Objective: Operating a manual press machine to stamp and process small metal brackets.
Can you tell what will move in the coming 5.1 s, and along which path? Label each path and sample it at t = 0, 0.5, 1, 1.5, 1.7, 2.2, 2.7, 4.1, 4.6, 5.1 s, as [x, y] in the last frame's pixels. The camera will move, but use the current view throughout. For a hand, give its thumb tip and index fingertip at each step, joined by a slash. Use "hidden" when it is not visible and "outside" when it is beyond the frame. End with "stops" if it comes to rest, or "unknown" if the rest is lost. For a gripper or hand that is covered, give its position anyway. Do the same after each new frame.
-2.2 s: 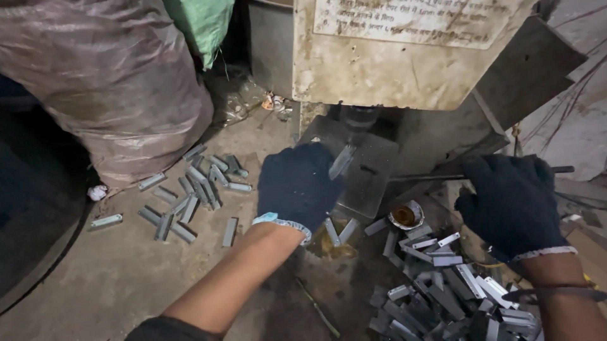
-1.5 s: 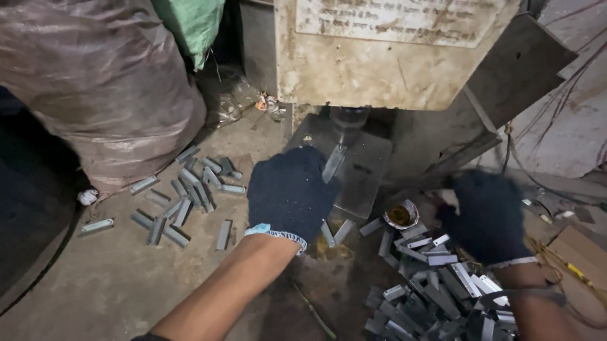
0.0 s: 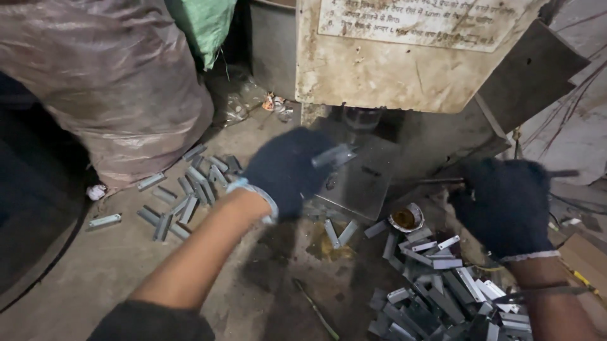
long dark metal press lever: [484, 178] [476, 183] [482, 180] [457, 202] [452, 200] [437, 205] [416, 212] [480, 182] [457, 195] [443, 197]
small grey metal channel bracket: [333, 156] [341, 160] [338, 163] [339, 159] [337, 158] [339, 153] [337, 151] [302, 143] [335, 158] [333, 154]
left hand: [331, 163]/[333, 149] [330, 178]/[333, 165] [330, 175]/[330, 159] [330, 171]/[330, 150] [329, 167]/[326, 154] [329, 158]/[327, 132] [325, 156]/[335, 128] [314, 156]/[300, 114] [342, 168]/[337, 135] [339, 165]/[334, 129]
right hand: [455, 196]/[459, 184] [447, 199]/[458, 190] [452, 200]/[457, 189] [438, 221]/[451, 201] [431, 220]/[449, 196] [423, 228]/[439, 203] [411, 237]/[424, 205] [459, 202]/[471, 185] [445, 213]/[454, 196] [435, 219]/[441, 198]

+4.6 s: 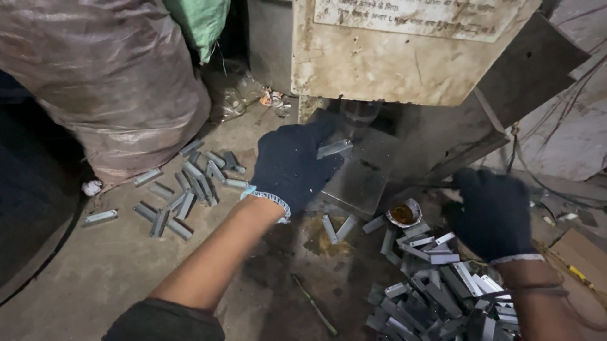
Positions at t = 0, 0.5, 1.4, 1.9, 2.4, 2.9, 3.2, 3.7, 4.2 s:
long dark metal press lever: [457, 187] [439, 189] [418, 205] [471, 181] [471, 177] [470, 178] [469, 180] [445, 190] [433, 194]
left hand: [340, 158]/[336, 125] [338, 156]/[333, 119] [333, 147]/[318, 130] [332, 154]/[321, 130] [332, 159]/[320, 139] [328, 162]/[317, 155] [326, 164]/[318, 154] [325, 149]/[320, 142] [318, 134]/[321, 120]
right hand: [444, 205]/[454, 188] [435, 210]/[440, 189] [414, 226]/[425, 201] [474, 200]/[486, 186] [464, 195]/[474, 180] [460, 198]/[471, 179] [461, 204]/[471, 187] [439, 214]/[451, 195] [423, 214]/[441, 197]

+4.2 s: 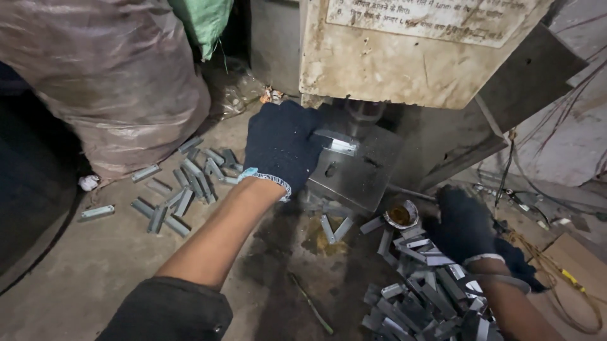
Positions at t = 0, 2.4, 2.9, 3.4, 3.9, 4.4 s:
long dark metal press lever: [432, 199] [483, 169] stops
small grey metal channel bracket: [337, 141] [235, 141] [215, 169] [217, 168] stops
small grey metal channel bracket: hidden hidden hidden hidden [396, 226] [324, 151]
left hand: [320, 137]/[323, 123] [230, 157]/[232, 157] [206, 171]/[193, 167] [264, 170]/[266, 183] [376, 252]/[382, 184] [318, 163]/[313, 150]

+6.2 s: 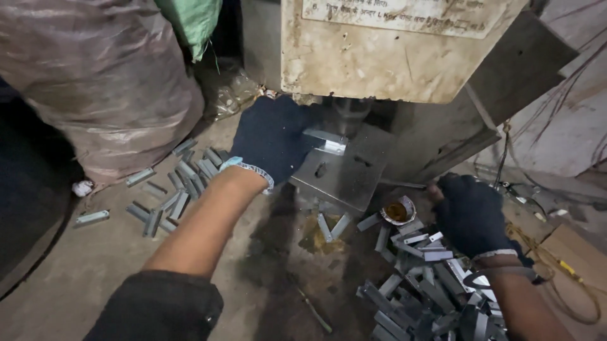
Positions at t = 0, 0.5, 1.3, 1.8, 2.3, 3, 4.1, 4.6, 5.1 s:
long dark metal press lever: [434, 188] [419, 192] [467, 172] [468, 174] [468, 171] [468, 166] [410, 195] [462, 175] [466, 173]
small grey metal channel bracket: [326, 141] [325, 134] [322, 139] [326, 149] [325, 156] [327, 148] [325, 136] [320, 135] [317, 144]
left hand: [310, 138]/[317, 117] [314, 135]/[313, 113] [307, 146]/[320, 123] [310, 157]/[315, 145] [312, 155]/[319, 140] [313, 156]/[316, 147] [316, 136]/[321, 110] [317, 145]/[313, 117] [310, 157]/[305, 114]
right hand: [432, 188]/[442, 190] [418, 195]/[425, 200] [441, 172]/[465, 183] [440, 179]/[465, 186] [443, 183]/[465, 184] [449, 194]/[468, 172] [402, 224]/[420, 198] [448, 196]/[465, 187] [444, 191]/[465, 179]

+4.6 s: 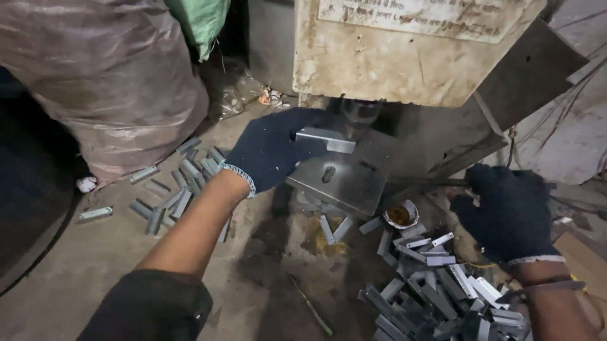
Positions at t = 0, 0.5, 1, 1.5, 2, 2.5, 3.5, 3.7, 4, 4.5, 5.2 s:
long dark metal press lever: [468, 183] [471, 181] [471, 183] [451, 193] [439, 195] [419, 204] [474, 175] [475, 175] [473, 178] [466, 177] [475, 170]
small grey metal channel bracket: [326, 140] [323, 149] [317, 156] [336, 151] [334, 141] [337, 137] [328, 145] [326, 139] [326, 138] [323, 145] [323, 165]
left hand: [323, 151]/[320, 122] [316, 162]/[312, 119] [322, 160]/[318, 118] [344, 158]/[337, 129] [340, 153]/[334, 119] [340, 151]/[338, 122] [334, 159]/[326, 131] [329, 150]/[331, 120] [323, 149]/[322, 125] [326, 156]/[316, 134] [324, 169]/[309, 165]
right hand: [452, 204]/[470, 195] [449, 199]/[470, 188] [451, 203]/[469, 185] [437, 214]/[455, 196] [424, 218]/[447, 195] [411, 230]/[429, 207] [455, 201]/[473, 172] [453, 203]/[472, 176] [451, 204]/[471, 178] [461, 204]/[467, 186] [463, 195]/[477, 170]

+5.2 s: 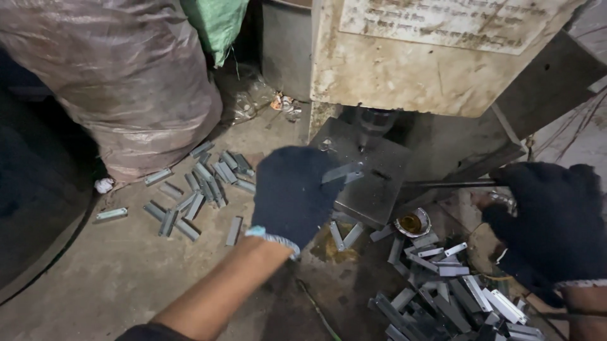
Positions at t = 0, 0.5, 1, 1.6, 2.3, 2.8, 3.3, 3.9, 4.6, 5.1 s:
long dark metal press lever: [499, 183] [473, 201] [453, 206] [430, 213] [500, 186] [506, 185] [497, 182] [500, 186] [508, 179] [508, 179]
small grey metal channel bracket: [342, 174] [346, 162] [345, 147] [346, 144] [341, 146] [348, 152] [354, 156] [343, 155] [343, 156] hidden
left hand: [343, 179]/[328, 173] [342, 172]/[337, 161] [336, 143]/[328, 129] [332, 141]/[326, 125] [328, 143]/[328, 126] [332, 154]/[343, 139] [348, 159]/[348, 146] [326, 154]/[327, 144] [325, 160]/[318, 142] [259, 139]/[268, 151]
right hand: [486, 209]/[502, 182] [464, 223]/[473, 205] [441, 232]/[462, 209] [432, 241]/[444, 217] [473, 204]/[497, 191] [456, 205]/[471, 181] [453, 210]/[467, 185] [451, 221]/[468, 193] unknown

